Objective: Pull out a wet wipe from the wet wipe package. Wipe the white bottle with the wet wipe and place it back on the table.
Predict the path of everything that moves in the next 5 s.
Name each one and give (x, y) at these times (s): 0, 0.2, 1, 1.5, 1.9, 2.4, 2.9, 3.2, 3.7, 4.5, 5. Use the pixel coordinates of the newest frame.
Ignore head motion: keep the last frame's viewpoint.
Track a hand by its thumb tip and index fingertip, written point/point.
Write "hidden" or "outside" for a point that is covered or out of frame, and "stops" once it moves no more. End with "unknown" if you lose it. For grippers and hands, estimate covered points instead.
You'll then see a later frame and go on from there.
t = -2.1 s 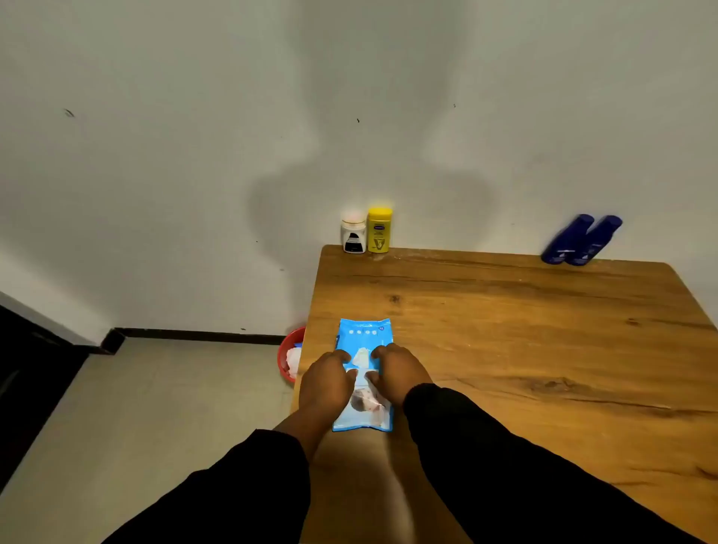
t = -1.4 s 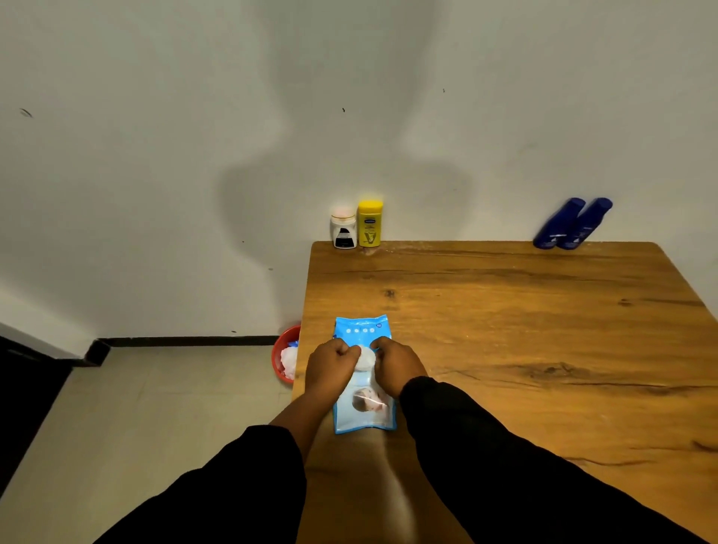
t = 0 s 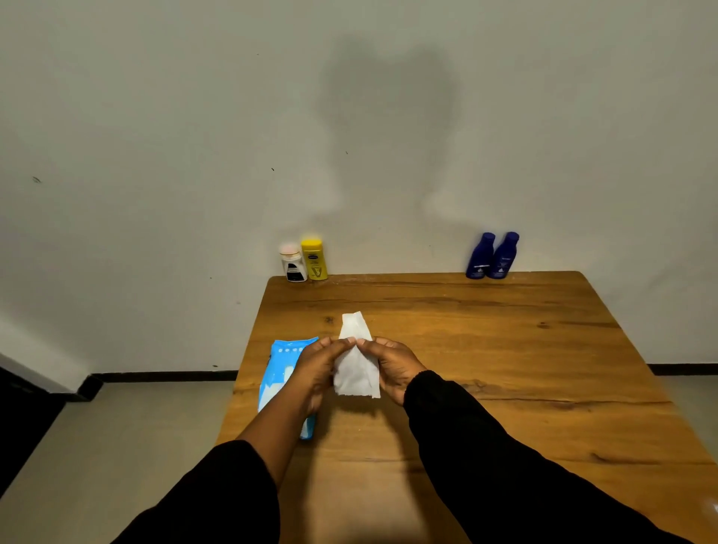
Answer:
white wet wipe: (357, 357) (352, 346) (328, 335) (314, 326) (310, 309) (320, 294) (340, 314) (335, 313) (352, 288) (388, 262) (404, 263)
white bottle with black label: (293, 262) (293, 262) (293, 262) (293, 262) (293, 262) (293, 262) (299, 264) (296, 268) (318, 293) (362, 304) (399, 313)
left hand: (352, 338)/(352, 342) (344, 332)/(340, 325) (313, 307)/(320, 314) (303, 300)/(306, 303) (302, 292)/(302, 290) (292, 266)/(283, 259) (291, 267)/(289, 250) (294, 267)/(286, 255) (306, 278)/(296, 267) (387, 309)/(390, 284) (403, 286)/(408, 267)
right hand: (357, 348)/(352, 347) (366, 329)/(357, 332) (348, 306)/(335, 312) (312, 309)/(314, 310) (311, 294)/(313, 296) (324, 276)/(326, 278) (344, 297)/(345, 299) (341, 298)/(340, 297) (360, 276)/(357, 273) (383, 283)/(371, 258) (410, 280)/(395, 254)

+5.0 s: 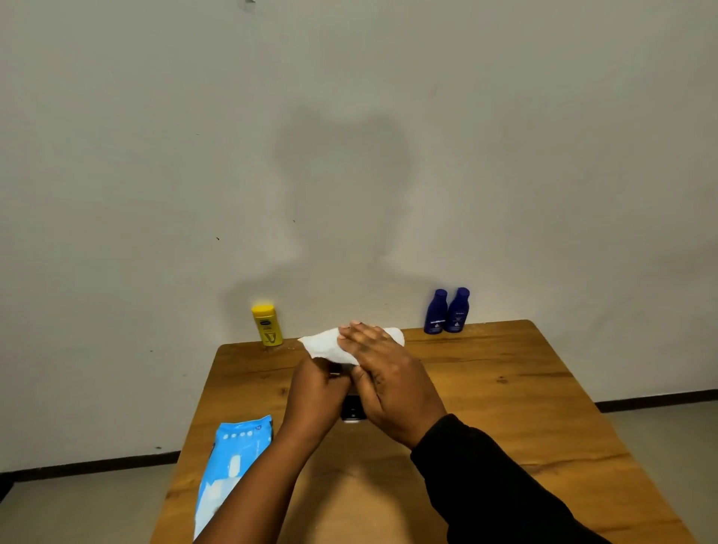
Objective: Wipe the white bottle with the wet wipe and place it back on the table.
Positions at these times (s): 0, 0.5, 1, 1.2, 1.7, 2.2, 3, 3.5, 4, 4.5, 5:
white wet wipe: (348, 344) (359, 308) (345, 334) (354, 314) (351, 314) (355, 335) (343, 355) (341, 332) (378, 320) (348, 348) (349, 351)
white bottle with black label: (350, 393) (349, 373) (344, 381) (351, 372) (349, 370) (349, 372) (346, 378) (347, 377) (345, 342) (346, 347) (347, 351)
left hand: (350, 365)/(354, 345) (346, 332)/(362, 351) (352, 340)/(369, 347) (357, 332)/(373, 344) (358, 333)/(368, 341) (332, 322)/(369, 327) (344, 342)/(355, 342) (341, 327)/(364, 327) (335, 337)/(344, 341) (330, 341)/(348, 338) unknown
right hand: (355, 363)/(339, 334) (369, 328)/(354, 314) (358, 354)/(344, 326) (367, 326)/(357, 304) (361, 328)/(351, 310) (368, 357)/(348, 365) (358, 376)/(342, 354) (354, 345)/(345, 324) (381, 341)/(364, 322) (348, 387)/(338, 338) (349, 383)/(341, 338)

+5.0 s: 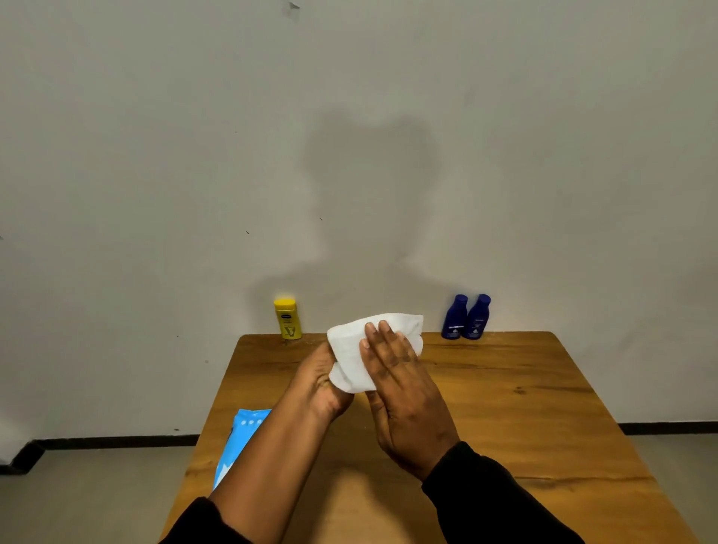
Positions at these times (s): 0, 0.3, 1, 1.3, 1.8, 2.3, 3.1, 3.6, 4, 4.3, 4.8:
white wet wipe: (371, 348) (427, 332) (369, 349) (365, 344) (384, 310) (374, 318) (386, 327) (361, 354) (379, 395) (349, 396) (287, 374)
white bottle with black label: (368, 349) (368, 351) (367, 357) (366, 360) (366, 364) (362, 373) (361, 376) (352, 339) (350, 347) (331, 341) (257, 324)
right hand: (370, 379)/(364, 335) (444, 328)/(427, 328) (367, 380)/(362, 339) (358, 376)/(351, 335) (388, 319)/(370, 311) (380, 329)/(366, 312) (391, 322)/(370, 322) (362, 385)/(351, 345) (399, 362)/(387, 360) (369, 365)/(360, 361) (294, 352)/(286, 347)

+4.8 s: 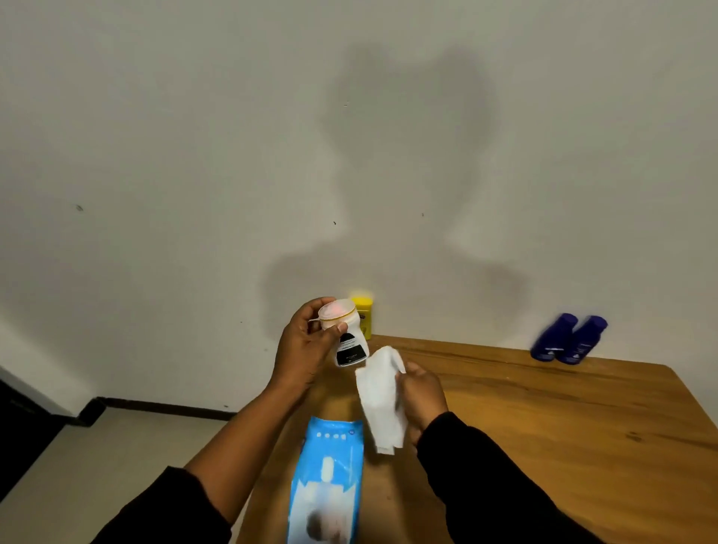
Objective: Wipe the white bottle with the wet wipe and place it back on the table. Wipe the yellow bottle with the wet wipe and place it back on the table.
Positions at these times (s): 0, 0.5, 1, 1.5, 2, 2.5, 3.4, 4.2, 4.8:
white wet wipe: (383, 398) (338, 355) (332, 349) (330, 347) (363, 336) (368, 349) (526, 433) (602, 377) (550, 407)
white bottle with black label: (346, 333) (334, 320) stops
yellow lotion bottle: (363, 316) (363, 316) (363, 316) (363, 316) (363, 316) (368, 325) (475, 395) (531, 447) (535, 460)
left hand: (342, 324)/(333, 301) (333, 314)/(330, 298) (332, 313)/(330, 300) (327, 308)/(321, 304) (347, 309)/(348, 293) (360, 322)/(365, 314) (498, 402)/(487, 362) (536, 439)/(543, 419) (554, 449)/(567, 420)
right hand: (390, 372)/(381, 365) (339, 316)/(336, 328) (334, 309)/(329, 328) (334, 309)/(331, 323) (365, 316)/(379, 311) (365, 323)/(367, 319) (500, 387)/(491, 393) (618, 402)/(599, 373) (555, 447)/(535, 398)

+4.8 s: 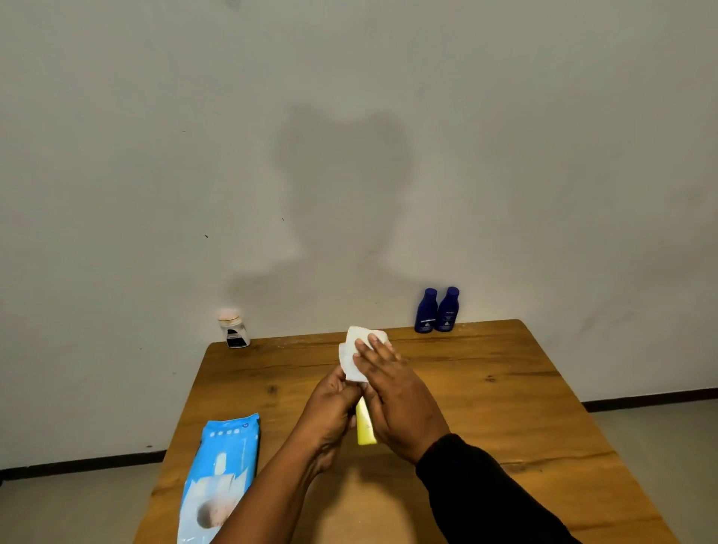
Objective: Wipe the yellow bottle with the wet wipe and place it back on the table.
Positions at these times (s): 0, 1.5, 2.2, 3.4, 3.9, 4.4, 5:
white wet wipe: (361, 352) (358, 327) (368, 321) (381, 288) (343, 254) (345, 215) (345, 185)
yellow lotion bottle: (363, 398) (361, 382) (355, 374) (353, 251) (319, 240) (327, 254) (330, 256)
left hand: (368, 384)/(377, 360) (359, 368)/(367, 355) (354, 352)/(364, 351) (356, 252)/(346, 234) (328, 227)/(340, 247) (322, 222)/(351, 227) (335, 219)/(356, 226)
right hand: (364, 381)/(352, 348) (372, 331)/(365, 313) (369, 328)/(361, 308) (390, 270)/(383, 267) (333, 276)/(320, 272) (327, 244)/(313, 216) (356, 199)/(337, 202)

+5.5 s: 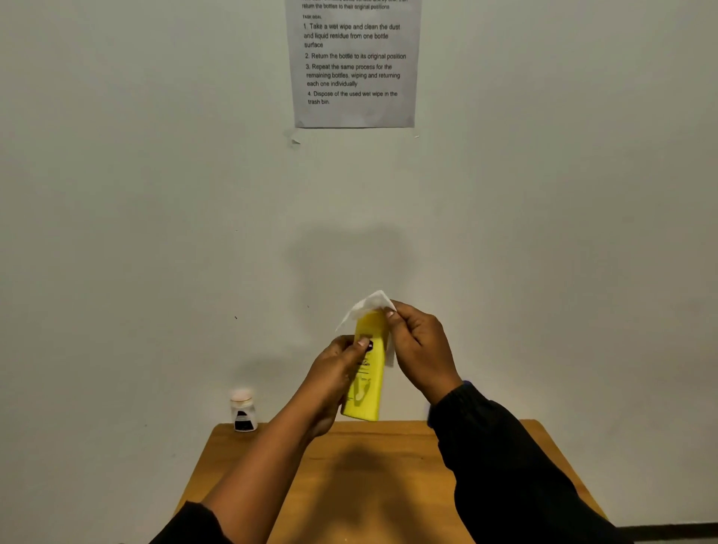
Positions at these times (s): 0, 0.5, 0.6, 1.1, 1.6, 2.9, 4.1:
white wet wipe: (374, 306) (349, 329) (356, 325) (354, 335) (379, 399) (331, 385) (263, 392)
yellow lotion bottle: (366, 365) (366, 382) (371, 377) (355, 368) (345, 329) (296, 350) (260, 385)
left hand: (365, 337)/(374, 341) (368, 342)/(378, 327) (368, 345)/(378, 326) (332, 312)/(364, 318) (329, 307)/(335, 296) (291, 305)/(294, 306) (256, 372)/(259, 365)
right hand: (390, 309)/(373, 303) (366, 351)/(356, 322) (371, 341)/(364, 311) (351, 360)/(345, 325) (392, 380)/(383, 373) (336, 388)/(323, 380) (268, 374)/(271, 377)

